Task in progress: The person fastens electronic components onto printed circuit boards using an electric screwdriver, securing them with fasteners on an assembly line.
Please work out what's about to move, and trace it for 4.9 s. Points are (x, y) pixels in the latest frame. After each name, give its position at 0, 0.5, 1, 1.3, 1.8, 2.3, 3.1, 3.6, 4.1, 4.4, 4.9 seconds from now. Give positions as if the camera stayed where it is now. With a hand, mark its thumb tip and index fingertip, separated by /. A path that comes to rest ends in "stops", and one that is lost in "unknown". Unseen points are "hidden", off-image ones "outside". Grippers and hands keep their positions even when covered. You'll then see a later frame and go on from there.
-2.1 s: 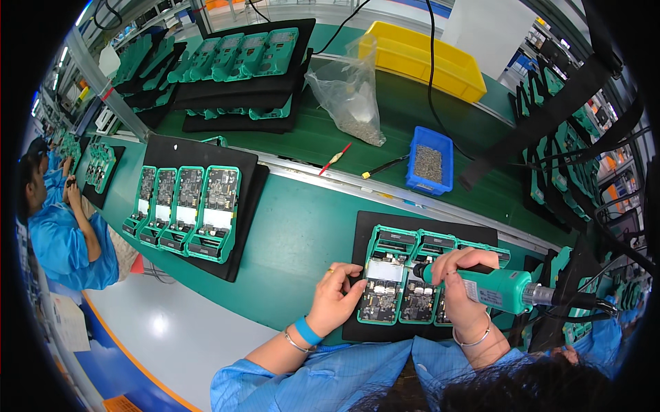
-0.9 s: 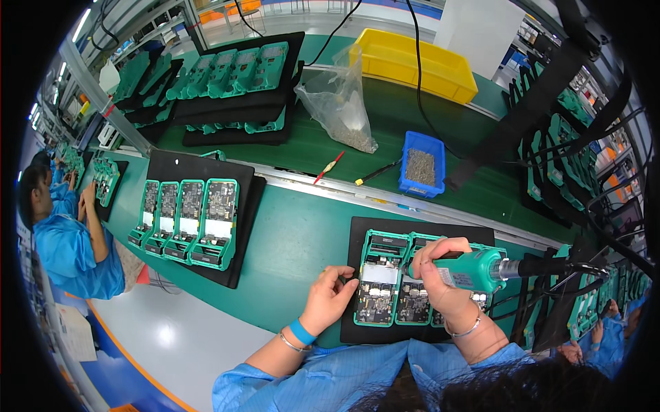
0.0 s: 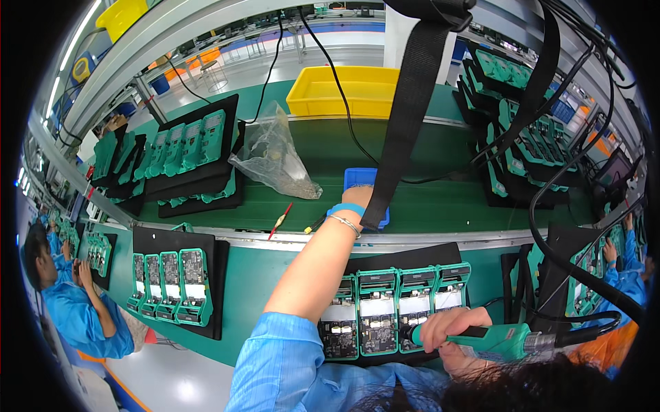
teal electric screwdriver: (489, 341) (478, 347) (465, 360) (433, 359) (416, 365) (419, 370) (376, 322) (363, 306) (357, 307) (349, 305) (350, 297)
left hand: (372, 203)/(372, 203) (370, 190)/(361, 193) (323, 260)/(321, 265) (319, 345)/(323, 336) (342, 345)/(337, 342) (346, 348)/(338, 345) (337, 344)/(322, 317) stops
right hand: (434, 346)/(454, 329) (421, 353)/(441, 338) (414, 360)/(433, 346) (384, 362)/(402, 346) (376, 369)/(394, 348) (375, 375)/(390, 356) (330, 314)/(341, 303) (319, 306)/(327, 290) (315, 306)/(322, 291) (304, 310)/(310, 294) (308, 305)/(313, 293)

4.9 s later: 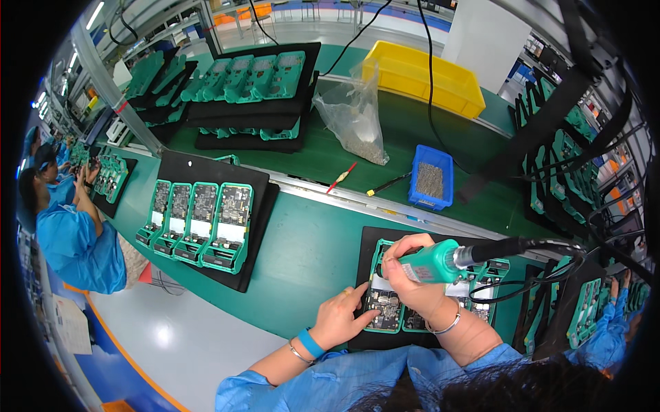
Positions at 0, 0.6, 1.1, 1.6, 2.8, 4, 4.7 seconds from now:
teal electric screwdriver: (430, 264) (526, 320) (542, 315) (522, 316) (496, 286) stops
black foam tray with four green circuit board housings: (433, 289) (433, 289) (435, 288) (434, 289) (399, 291) (186, 197) (198, 194)
left hand: (376, 313)/(367, 285) (344, 330)/(333, 308) (348, 335)/(337, 318) (343, 333)/(340, 325) (312, 329)/(305, 310) (133, 223)/(128, 219) (174, 309)/(179, 302)
right hand: (381, 266)/(393, 254) (503, 328)/(508, 319) (530, 323)/(536, 322) (505, 321)/(508, 317) (466, 322)/(469, 309) (258, 214)/(262, 212) (362, 315)/(355, 310)

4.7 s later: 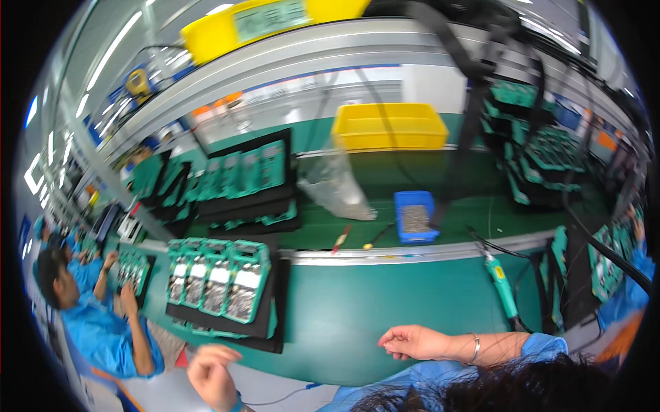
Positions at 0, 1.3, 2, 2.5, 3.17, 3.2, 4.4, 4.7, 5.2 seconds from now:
teal electric screwdriver: (501, 286) (501, 286) (501, 286) (501, 286) (501, 286) (501, 286) (502, 282) (525, 260) (532, 273)
black foam tray with two green circuit board housings: (598, 263) (598, 263) (604, 290) (603, 314) (400, 326) (392, 324) (422, 318) (428, 316) (428, 317)
left hand: (222, 367)/(226, 361) (563, 299)/(557, 285) (565, 281)/(556, 274) (553, 251)/(573, 251) (332, 328)/(337, 314) (327, 332)/(330, 315) (359, 331)/(361, 318) (371, 324)/(381, 312) (414, 226)/(411, 224)
right hand: (385, 347)/(379, 346) (594, 304)/(589, 303) (609, 330)/(612, 317) unknown

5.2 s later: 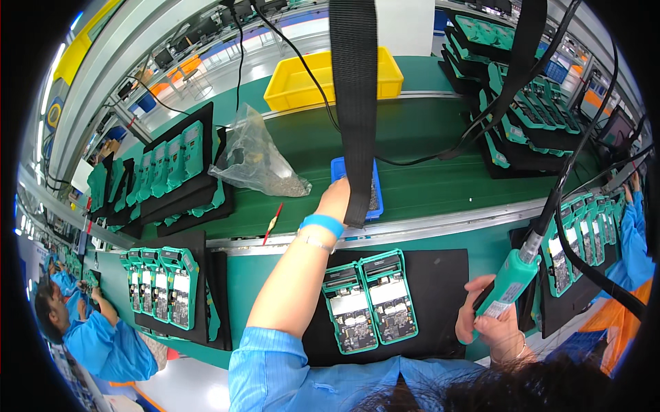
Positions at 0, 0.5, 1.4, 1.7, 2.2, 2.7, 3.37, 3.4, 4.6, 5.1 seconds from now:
teal electric screwdriver: (505, 288) (521, 303) (488, 336) (469, 358) (454, 367) (462, 373) (462, 293) (462, 293) (448, 283) (490, 327)
left hand: (362, 198)/(359, 194) (359, 198)/(359, 197) (348, 329)/(350, 329) (358, 333)/(366, 333) (360, 326)/(369, 335) (365, 329)/(376, 341) (353, 402)/(362, 398) (352, 407)/(362, 403) (374, 190)/(371, 185) (379, 191)/(370, 187)
right hand: (477, 322)/(470, 282) (490, 334)/(480, 297) (456, 355)/(464, 311) (430, 370)/(441, 346) (417, 370)/(439, 349) (423, 377)/(443, 357) (426, 282)/(438, 267) (425, 281)/(437, 266) (403, 282)/(414, 271) (440, 317)/(458, 308)

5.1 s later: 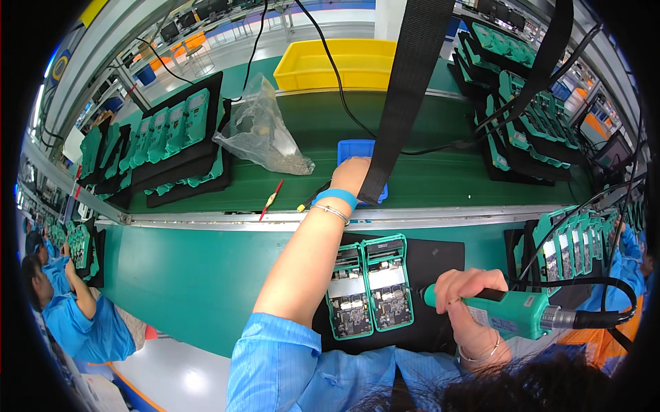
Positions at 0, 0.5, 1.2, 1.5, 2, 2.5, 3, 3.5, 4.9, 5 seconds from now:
teal electric screwdriver: (501, 309) (494, 340) (486, 305) (477, 329) (479, 342) (465, 305) (440, 283) (432, 282) (428, 286) (436, 283)
left hand: (381, 179)/(371, 175) (374, 177)/(369, 179) (338, 301)/(340, 292) (365, 326)/(363, 323) (374, 334)/(366, 332) (354, 315)/(344, 292) (329, 301)/(320, 285) (329, 301)/(320, 287) (360, 173)/(359, 171) (357, 169)/(355, 168)
right hand: (447, 302)/(467, 291) (439, 334)/(462, 323) (444, 311)/(460, 296) (433, 338)/(452, 320) (428, 351)/(447, 336) (412, 299)/(431, 288) (387, 276)/(400, 263) (384, 274)/(396, 263) (380, 280)/(390, 268) (387, 279)/(398, 267)

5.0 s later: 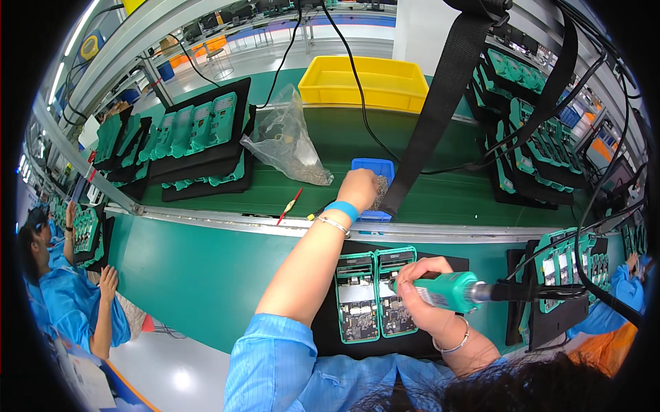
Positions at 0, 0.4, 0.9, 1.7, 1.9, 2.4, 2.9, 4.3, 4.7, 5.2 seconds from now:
teal electric screwdriver: (443, 291) (486, 316) (468, 328) (467, 318) (469, 318) (474, 325) (480, 337) (432, 283) (423, 276) (451, 338)
left hand: (373, 184)/(371, 183) (321, 240)/(326, 241) (326, 314)/(339, 312) (345, 320)/(360, 314) (351, 326)/(362, 317) (355, 330)/(363, 330) (359, 333)/(369, 335) (325, 313)/(329, 315) (325, 310)/(330, 314) (341, 315)/(346, 325)
right hand: (399, 286)/(409, 275) (441, 311)/(459, 301) (421, 330)/(439, 316) (429, 327)/(448, 308) (432, 326)/(451, 307) (439, 335)/(456, 315) (445, 346)/(463, 326) (385, 284)/(396, 270) (378, 283)/(390, 270) (406, 345)/(429, 323)

